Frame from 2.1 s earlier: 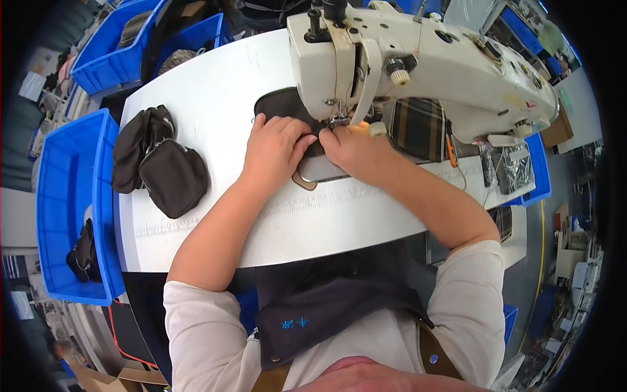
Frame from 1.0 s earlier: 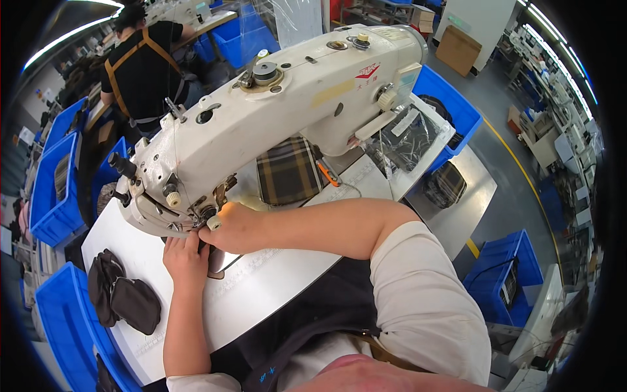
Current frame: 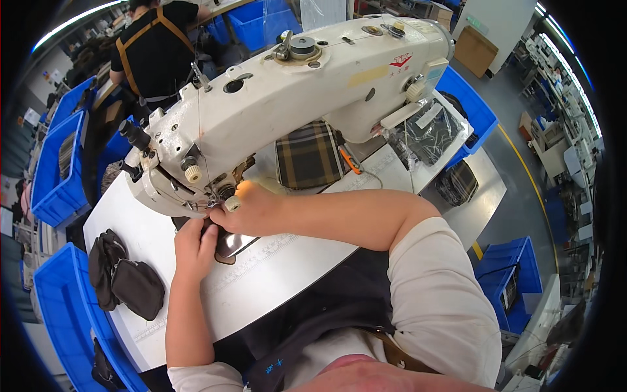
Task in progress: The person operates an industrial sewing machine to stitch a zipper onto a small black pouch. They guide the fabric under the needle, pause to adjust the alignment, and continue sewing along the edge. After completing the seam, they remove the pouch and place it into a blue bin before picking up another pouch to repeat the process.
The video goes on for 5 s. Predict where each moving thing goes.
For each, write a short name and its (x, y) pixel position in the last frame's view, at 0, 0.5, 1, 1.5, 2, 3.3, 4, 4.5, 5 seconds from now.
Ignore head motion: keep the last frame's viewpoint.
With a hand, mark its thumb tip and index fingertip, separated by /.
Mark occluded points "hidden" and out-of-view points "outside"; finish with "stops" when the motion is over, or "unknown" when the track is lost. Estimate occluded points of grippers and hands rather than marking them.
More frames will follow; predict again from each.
left hand: (211, 232)/(210, 215) (211, 225)/(216, 209) (221, 231)/(227, 216) (227, 230)/(230, 219) (226, 224)/(227, 213) (226, 221)/(225, 211) stops
right hand: (232, 216)/(223, 209) (236, 219)/(235, 215) (249, 243)/(252, 227) (251, 243)/(253, 227) (253, 240)/(250, 221) (251, 239)/(238, 220) (247, 239)/(233, 220) (249, 238)/(235, 221) (249, 234)/(236, 217)

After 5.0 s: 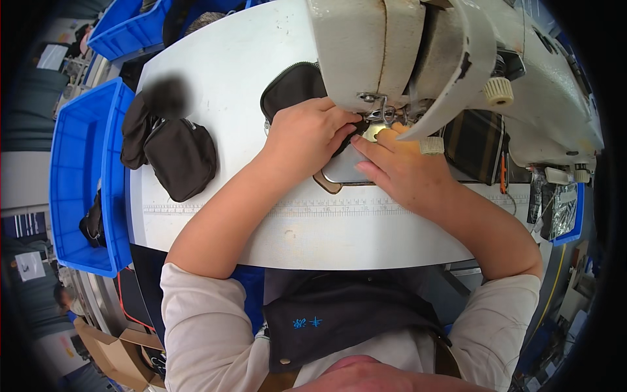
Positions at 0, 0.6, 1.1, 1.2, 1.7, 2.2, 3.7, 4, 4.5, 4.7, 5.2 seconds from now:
black zippered pouch: (309, 106) (307, 121) (307, 123) (308, 123) (309, 133) (307, 136) (313, 141) (313, 141) (314, 141) (314, 132) (315, 126)
left hand: (347, 129)/(351, 122) (335, 156)/(346, 131) (332, 161)/(348, 141) (334, 164)/(348, 147) (342, 145)/(354, 128) (344, 148)/(354, 129) (332, 176)/(356, 151) (338, 175)/(360, 154) (334, 179)/(366, 150) (338, 168)/(359, 142) (352, 166)/(358, 141)
right hand: (362, 165)/(360, 137) (380, 164)/(365, 142) (382, 171)/(360, 154) (384, 168)/(361, 153) (380, 176)/(364, 152) (381, 175)/(366, 155) (375, 200)/(364, 180) (377, 200)/(367, 180) (380, 194)/(371, 179) (381, 182)/(371, 169) (388, 181)/(372, 161)

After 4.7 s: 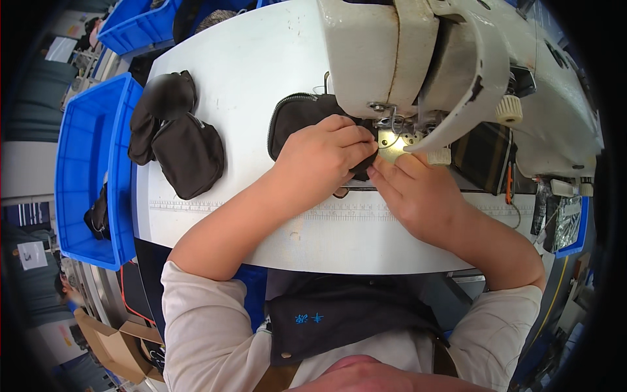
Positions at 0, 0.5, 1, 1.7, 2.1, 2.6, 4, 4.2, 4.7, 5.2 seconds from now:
black zippered pouch: (323, 135) (325, 129) (322, 127) (322, 121) (324, 120) (322, 113) (320, 111) (324, 112) (319, 110) (323, 108)
left hand: (346, 172)/(368, 147) (360, 171)/(367, 146) (354, 164)/(366, 147) (353, 152)/(362, 139) (356, 153)/(361, 142) (360, 143)/(362, 132) (350, 135)/(357, 118) (360, 140)/(366, 121) (354, 137)/(359, 119) (360, 139)/(366, 120)
right hand: (388, 188)/(379, 174) (394, 187)/(380, 166) (392, 184)/(379, 165) (393, 182)/(374, 159) (392, 183)/(375, 159) (392, 174)/(374, 146) (374, 134)/(379, 131) (377, 143)/(382, 134) stops

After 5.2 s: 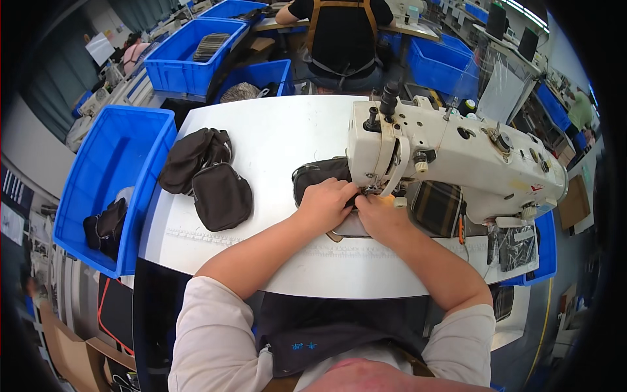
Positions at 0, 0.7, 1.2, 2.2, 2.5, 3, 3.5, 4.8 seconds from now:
black zippered pouch: (325, 183) (329, 182) (327, 186) (326, 188) (324, 188) (325, 189) (324, 189) (323, 202)
left hand: (349, 207)/(355, 193) (349, 203)/(357, 197) (343, 206)/(352, 202) (342, 208)/(351, 203) (343, 205)/(349, 199) (344, 205)/(350, 198) (340, 205)/(350, 198) (340, 222)/(352, 208)
right hand: (362, 210)/(363, 206) (360, 209)/(365, 207) (356, 232)/(360, 219) (354, 231)/(362, 220) (354, 230)/(361, 215) (352, 233)/(357, 216) (353, 230)/(355, 211) (365, 233)/(360, 221)

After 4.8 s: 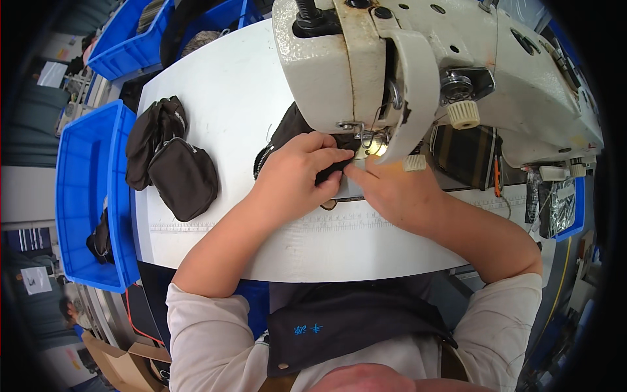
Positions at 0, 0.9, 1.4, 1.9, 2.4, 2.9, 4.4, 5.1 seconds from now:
black zippered pouch: (306, 153) (306, 159) (304, 164) (308, 161) (309, 160) (307, 161) (318, 165) (321, 165)
left hand: (333, 177)/(347, 155) (333, 148)/(343, 140) (331, 156)/(343, 146) (337, 189)/(348, 156) (336, 182)/(352, 154) (334, 180)/(349, 152) (339, 186)/(347, 157) (349, 180)/(351, 152)
right hand: (370, 185)/(360, 171) (372, 193)/(352, 168) (371, 191)/(354, 169) (375, 192)/(360, 170) (374, 195)/(365, 181) (378, 192)/(365, 175) (370, 213)/(355, 188) (380, 204)/(366, 179)

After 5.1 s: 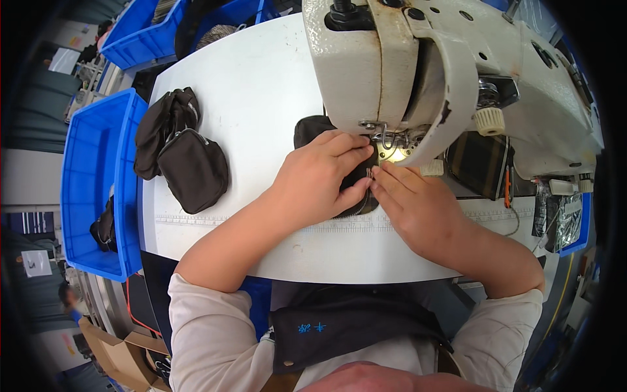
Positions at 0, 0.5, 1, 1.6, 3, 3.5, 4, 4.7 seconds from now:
black zippered pouch: (335, 165) (336, 163) (332, 155) (331, 157) (328, 147) (329, 146) (330, 142) (326, 129)
left hand: (362, 182)/(365, 153) (340, 184)/(362, 145) (345, 183)/(362, 163) (353, 187)/(366, 173) (357, 180)/(365, 163) (355, 182)/(367, 168) (356, 179)/(366, 167) (355, 168)/(364, 157)

